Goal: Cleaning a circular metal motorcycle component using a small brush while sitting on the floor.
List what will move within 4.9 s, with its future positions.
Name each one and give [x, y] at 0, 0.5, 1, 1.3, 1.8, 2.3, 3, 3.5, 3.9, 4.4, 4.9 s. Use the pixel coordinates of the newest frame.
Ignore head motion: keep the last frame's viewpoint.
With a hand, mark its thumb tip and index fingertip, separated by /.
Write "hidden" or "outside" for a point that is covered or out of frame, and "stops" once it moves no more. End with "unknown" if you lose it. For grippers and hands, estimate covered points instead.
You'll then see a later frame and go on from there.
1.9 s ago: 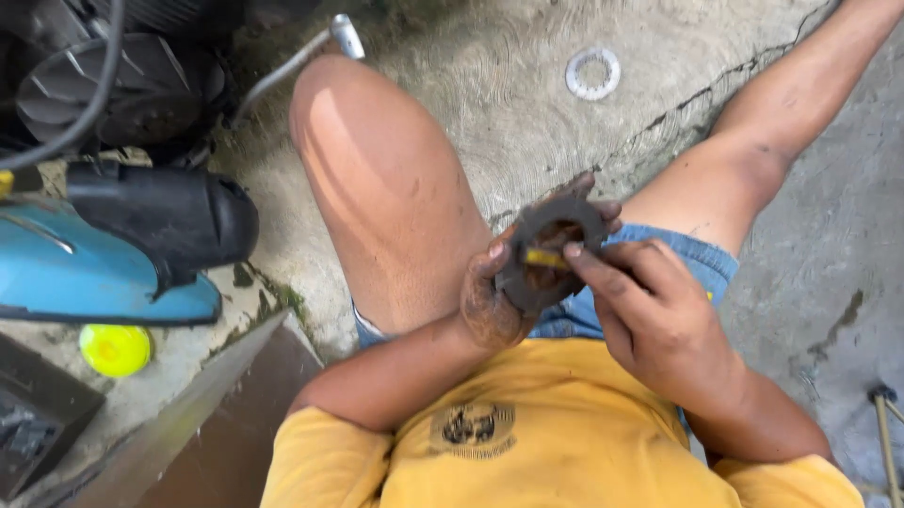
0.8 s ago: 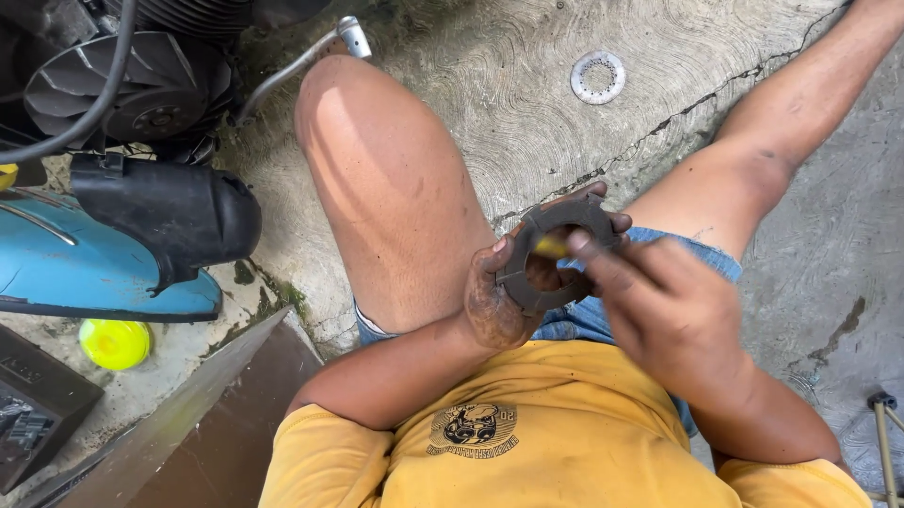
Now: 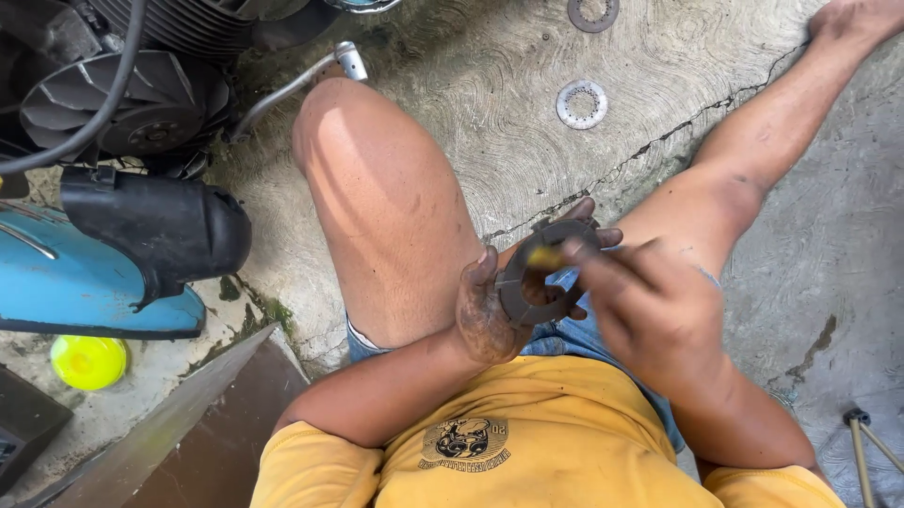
small yellow-handled brush: [555, 260] [548, 270] [549, 288] [573, 263] [574, 255] [556, 268] [576, 251] [581, 247] [563, 272] [569, 266] [555, 282]
left hand: [482, 257]/[585, 206] [504, 257]/[567, 243] [511, 258]/[595, 221] [525, 255]/[581, 250] [514, 260]/[597, 209] [510, 254]/[584, 205] [498, 256]/[582, 212] [509, 255]/[584, 224] [513, 259]/[596, 223] stops
right hand: [593, 275]/[571, 244] [584, 285]/[562, 256] [592, 301]/[562, 271] [609, 277]/[592, 250] [603, 268]/[588, 241] [583, 283]/[566, 258] [602, 261]/[598, 236] [608, 259]/[602, 236] [595, 292]/[581, 267] [600, 273]/[593, 251] [598, 292]/[586, 278]

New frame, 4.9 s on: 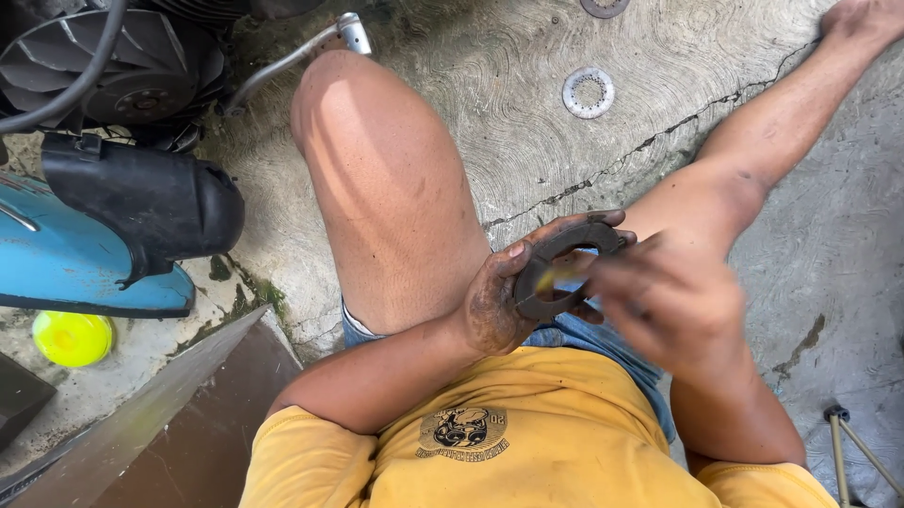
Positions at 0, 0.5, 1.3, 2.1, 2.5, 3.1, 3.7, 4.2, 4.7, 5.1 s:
small yellow-handled brush: [561, 275] [555, 293] [594, 254] [600, 245] [561, 274] [595, 251] [560, 288] [550, 302] [547, 304] [598, 241]
left hand: [520, 252]/[607, 216] [516, 253]/[600, 218] [524, 247]/[593, 222] [518, 252]/[587, 233] [524, 255]/[607, 208] [525, 226]/[607, 199] [532, 250]/[603, 222] [522, 261]/[607, 228] [523, 255]/[610, 211] [522, 253]/[601, 222]
right hand: [603, 287]/[593, 272] [582, 304]/[573, 277] [624, 262]/[622, 240] [621, 251]/[622, 231] [597, 284]/[582, 265] [619, 266]/[617, 235] [594, 305]/[578, 274] [577, 309]/[564, 283] [575, 309]/[564, 288] [620, 250]/[621, 227]

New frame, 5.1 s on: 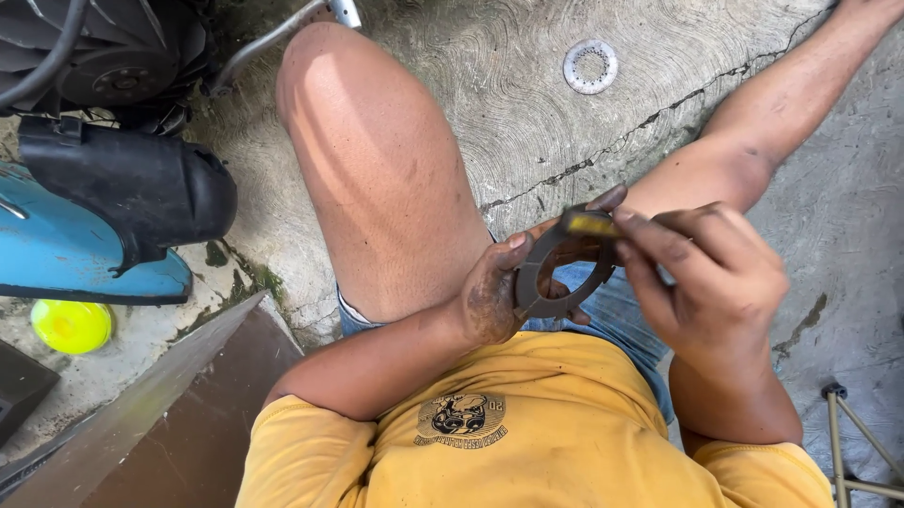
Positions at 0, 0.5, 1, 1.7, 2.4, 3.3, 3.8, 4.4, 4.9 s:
small yellow-handled brush: [603, 227] [595, 240] [607, 239] [569, 265] [545, 303] [605, 232] [590, 260] [555, 280] [553, 321]
left hand: [523, 241]/[606, 207] [528, 223]/[595, 219] [536, 242]/[617, 189] [522, 242]/[610, 204] [512, 244]/[602, 216] [531, 226]/[599, 226] [541, 234]/[619, 207] [545, 223]/[613, 215] [536, 214]/[623, 222]
right hand: [625, 236]/[627, 213] [619, 251]/[619, 228] [627, 251]/[628, 226] [603, 281]/[591, 253] [578, 306]/[560, 286] [632, 238]/[631, 219] [616, 263]/[615, 240] [596, 288]/[579, 269] [586, 328]/[576, 311]

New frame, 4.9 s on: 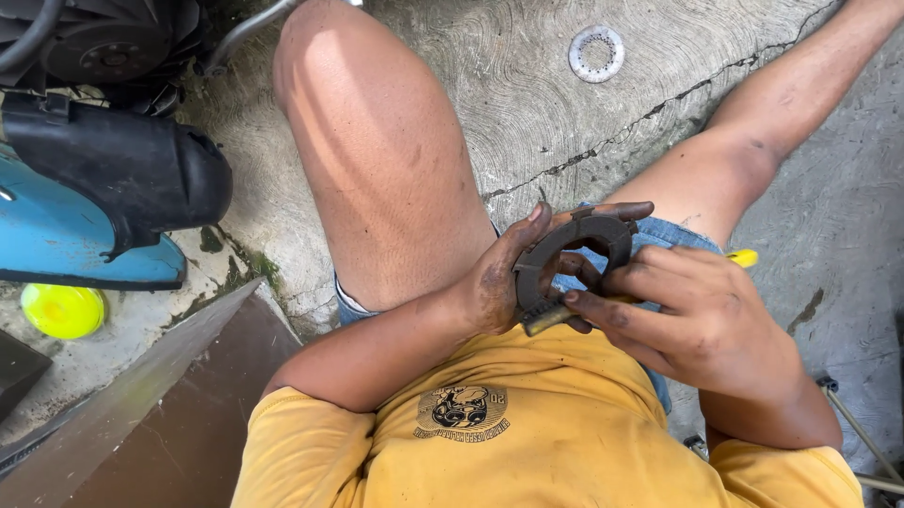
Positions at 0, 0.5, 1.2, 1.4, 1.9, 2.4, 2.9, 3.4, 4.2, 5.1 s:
dark ring-shaped clutch plate: [572, 264] [567, 252] [568, 247] [554, 238] [542, 224] [539, 234] [545, 266] [548, 270] [503, 201] [511, 219]
small yellow-handled brush: [558, 315] [633, 265] [639, 197] [626, 228] [620, 234] [569, 275] [566, 274] [563, 270] [552, 270] [580, 283]
left hand: [544, 204]/[632, 214] [538, 215]/[617, 187] [528, 225]/[606, 205] [513, 214]/[592, 168] [489, 201]/[580, 150] [494, 255]/[569, 156] [519, 313]/[587, 208] [523, 316]/[591, 208] [459, 225]/[485, 103] [480, 253]/[490, 127]
right hand: [591, 322]/[582, 305] [673, 275]/[658, 258] [661, 211]/[663, 188] [647, 244]/[648, 219] [642, 247]/[639, 224] [587, 281]/[586, 260] [584, 276]/[581, 260] [581, 278]/[577, 261] [553, 270]/[556, 255] [554, 271]/[573, 259]

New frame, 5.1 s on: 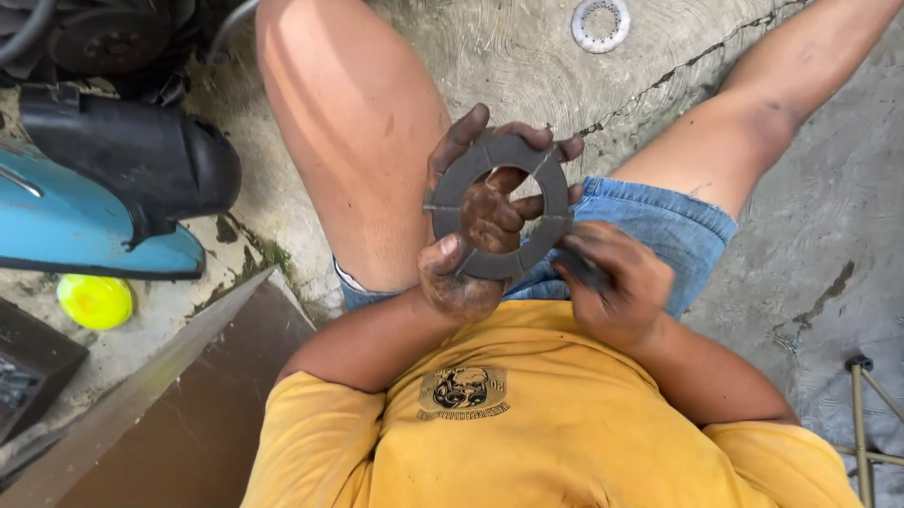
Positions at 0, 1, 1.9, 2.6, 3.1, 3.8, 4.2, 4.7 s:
dark ring-shaped clutch plate: [500, 206] [515, 235] [534, 248] [528, 234] [533, 236] [535, 232] [542, 229] [545, 236]
small yellow-handled brush: [582, 268] [587, 222] [622, 260] [601, 210] [593, 195] [624, 239] [631, 229] [632, 234]
left hand: [468, 242]/[476, 113] [496, 285]/[514, 178] [499, 291]/[549, 188] [476, 249]/[541, 143] [479, 235]/[554, 138] [486, 238]/[551, 133] [493, 237]/[560, 132] [493, 243]/[568, 141]
right hand: [556, 257]/[573, 245] [588, 236]/[590, 217] [631, 242]/[625, 239] [601, 213]/[598, 203] [601, 224]/[587, 195] [614, 236]/[609, 218] [606, 223]/[603, 210] [611, 230]/[604, 204]

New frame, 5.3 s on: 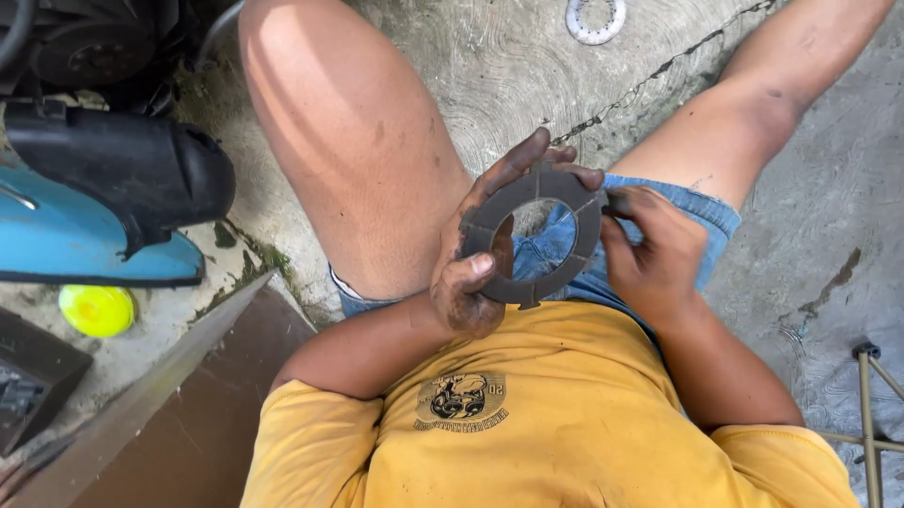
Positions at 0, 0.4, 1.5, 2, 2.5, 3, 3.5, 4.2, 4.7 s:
dark ring-shaped clutch plate: [533, 236] [555, 226] [554, 226] [563, 224] [558, 221] [561, 221] stops
small yellow-handled brush: [616, 203] [634, 188] [645, 234] [644, 205] [619, 170] [657, 194] [639, 174] [617, 155] [610, 160]
left hand: [495, 256]/[547, 133] [521, 232]/[555, 125] [518, 188]/[535, 173] [533, 187]/[548, 175] [528, 188]/[540, 166] [532, 192]/[545, 176] [541, 198]/[549, 205] [545, 192]/[560, 178] [542, 193]/[557, 177]
right hand: [607, 216]/[607, 201] [633, 211]/[637, 189] [624, 225]/[619, 202] [625, 183]/[634, 180] [607, 172]/[602, 150] [653, 177]/[657, 174] [638, 170]/[642, 160] [608, 161]/[609, 148] [619, 179]/[605, 153]

